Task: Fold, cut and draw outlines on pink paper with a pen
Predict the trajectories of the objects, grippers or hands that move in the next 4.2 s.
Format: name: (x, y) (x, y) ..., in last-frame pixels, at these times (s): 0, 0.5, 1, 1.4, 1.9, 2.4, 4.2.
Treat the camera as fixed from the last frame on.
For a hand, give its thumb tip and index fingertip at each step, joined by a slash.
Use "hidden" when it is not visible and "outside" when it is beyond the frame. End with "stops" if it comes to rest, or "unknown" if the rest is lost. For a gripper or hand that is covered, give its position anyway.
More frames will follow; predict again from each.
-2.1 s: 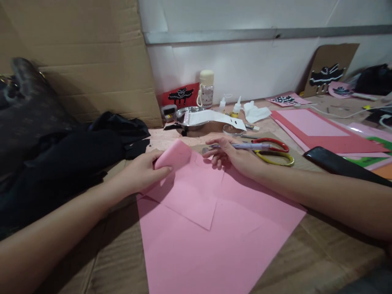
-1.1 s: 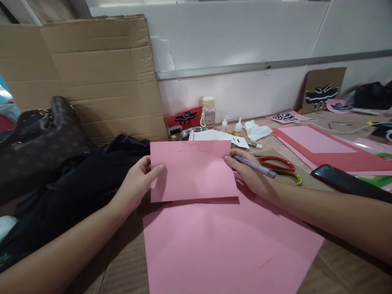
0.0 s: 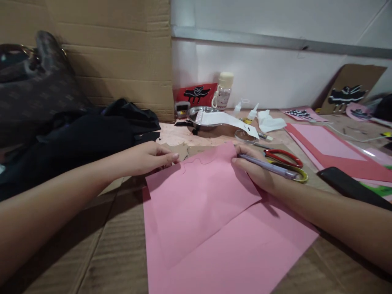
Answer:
small folded pink paper: (197, 196) (204, 215) (199, 213) stops
purple pen: (266, 166) (280, 161) (276, 175) (259, 167) (257, 168) (257, 166) (267, 159)
left hand: (182, 162)/(175, 171) (186, 178)/(183, 184) (190, 182)/(191, 184) (189, 182)/(190, 183) (189, 179)/(189, 181) (189, 178)/(188, 181) (182, 272)/(204, 235)
right hand: (231, 160)/(234, 163) (245, 141)/(229, 154) (234, 163)/(253, 165) (224, 169)/(239, 172) (223, 169)/(239, 172) (224, 167)/(239, 170) (233, 146)/(234, 153)

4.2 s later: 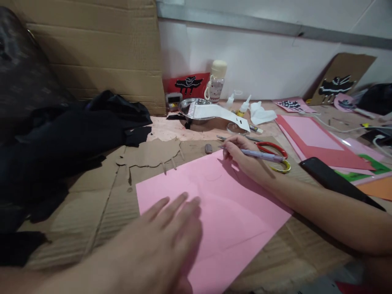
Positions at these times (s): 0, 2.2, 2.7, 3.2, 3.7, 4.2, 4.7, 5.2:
purple pen: (254, 154) (231, 115) (255, 217) (252, 222) (249, 218) (250, 219) (247, 215) (252, 214)
white rhinestone sticker pack: (217, 114) (209, 101) (215, 192) (208, 203) (207, 201) (205, 204) (205, 201) (205, 200)
left hand: (176, 254)/(195, 222) (210, 256)/(207, 225) unknown
right hand: (223, 141)/(224, 148) (231, 107)/(226, 101) (240, 206)/(241, 213) (240, 222)/(219, 212) (237, 225)/(215, 211) (239, 226)/(216, 213) (233, 216)/(214, 205) (241, 216)/(220, 204)

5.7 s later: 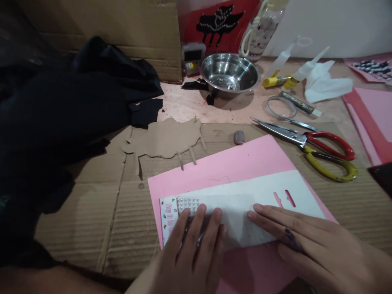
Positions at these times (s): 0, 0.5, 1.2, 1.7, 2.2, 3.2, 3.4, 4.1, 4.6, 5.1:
purple pen: (294, 242) (294, 246) (293, 248) (306, 256) (261, 148) (282, 198) (274, 196) (276, 196) (285, 194) (342, 173)
small gray eraser: (239, 137) (239, 137) (239, 137) (239, 137) (237, 137) hidden hidden hidden hidden (255, 137)
left hand: (211, 258)/(223, 227) (214, 263)/(224, 230) (212, 256)/(223, 226) (217, 251)/(226, 221) (224, 255)/(225, 218) (220, 252)/(228, 219) (220, 249)/(229, 219) (216, 245)/(230, 223) (213, 247)/(229, 225) (226, 248)/(230, 221)
right hand: (278, 242)/(251, 223) (281, 252)/(256, 237) (283, 250)/(255, 233) (283, 246)/(255, 217) (245, 140)/(231, 136) (265, 186)/(251, 187) (262, 187)/(245, 185) (260, 187)/(247, 185) (276, 172)/(252, 175) (277, 162)/(261, 174)

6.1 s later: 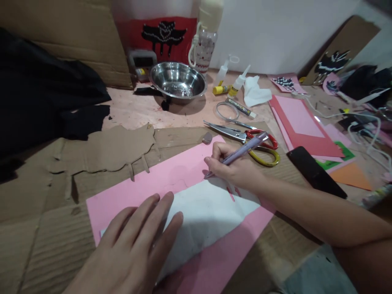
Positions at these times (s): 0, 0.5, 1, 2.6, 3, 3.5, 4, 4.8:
small folded pink paper: (196, 257) (196, 257) (196, 257) (223, 235) (220, 216) (211, 220) (200, 224) (188, 200)
purple pen: (239, 153) (252, 135) (257, 135) (236, 184) (232, 180) (236, 201) (243, 240) (250, 162)
white rhinestone sticker pack: (184, 229) (201, 249) (161, 2) (156, 85) stops
left hand: (167, 256)/(180, 221) (153, 255)/(182, 219) outside (166, 282)/(175, 266) (139, 218)/(164, 203) (169, 219)/(168, 179) unknown
right hand: (201, 159)/(219, 166) (227, 126)/(225, 141) (227, 124)/(224, 139) (221, 197)/(217, 172) (218, 195)/(215, 172) unknown

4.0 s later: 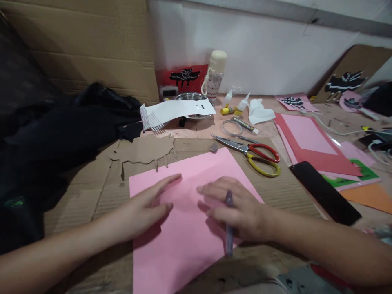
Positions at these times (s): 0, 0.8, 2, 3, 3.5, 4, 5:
small folded pink paper: (199, 208) (193, 193) (191, 205) (191, 205) (191, 205) (191, 205) (198, 189)
purple pen: (229, 222) (244, 168) (240, 162) (242, 165) (243, 165) (255, 158) (250, 162)
right hand: (211, 215)/(208, 214) (225, 159)/(236, 155) (215, 159)/(220, 161) (215, 162)/(226, 165) (215, 162)/(226, 167) (226, 147)/(233, 154) (225, 152)/(229, 148)

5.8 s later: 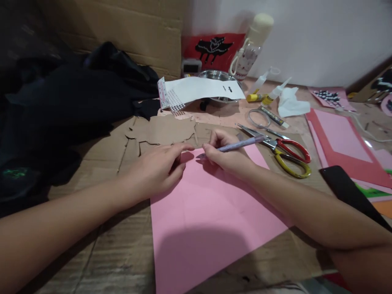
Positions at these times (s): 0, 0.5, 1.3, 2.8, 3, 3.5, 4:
purple pen: (233, 147) (232, 149) (231, 149) (232, 145) (258, 140) (283, 148) (277, 150)
right hand: (195, 146)/(211, 149) (196, 148)/(209, 152) (196, 151)/(210, 153) (200, 151)/(215, 153) (217, 129)/(223, 141) (242, 142)/(260, 149) (242, 144)/(255, 150)

